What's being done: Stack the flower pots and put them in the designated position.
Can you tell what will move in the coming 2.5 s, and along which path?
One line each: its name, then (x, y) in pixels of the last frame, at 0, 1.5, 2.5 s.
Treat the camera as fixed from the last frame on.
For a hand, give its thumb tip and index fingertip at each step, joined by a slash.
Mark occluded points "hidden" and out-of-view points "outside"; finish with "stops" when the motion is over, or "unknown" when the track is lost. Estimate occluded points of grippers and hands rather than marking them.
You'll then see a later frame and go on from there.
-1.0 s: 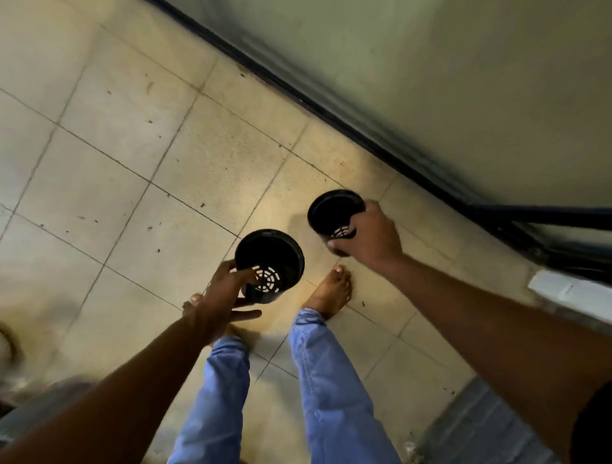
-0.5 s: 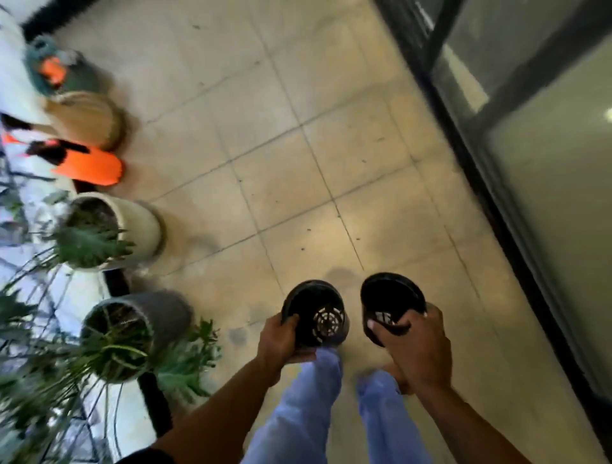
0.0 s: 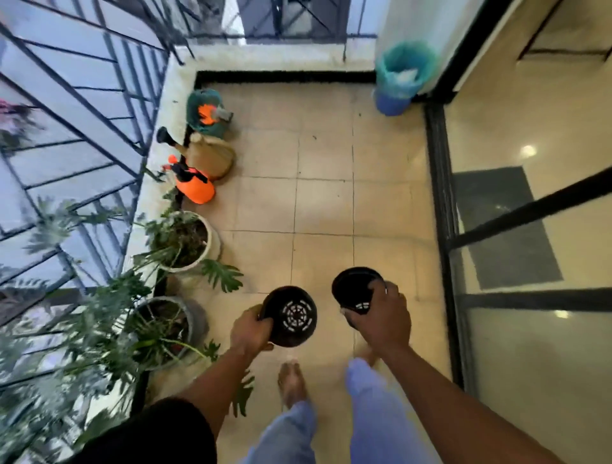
black plastic flower pot: (289, 316) (184, 154) (216, 210)
black plastic flower pot: (358, 292) (188, 97) (217, 180)
left hand: (271, 322)/(272, 312) (178, 166)/(180, 164) (224, 211)/(222, 216)
right hand: (343, 312)/(372, 290) (195, 111)/(192, 81) (227, 189)/(218, 168)

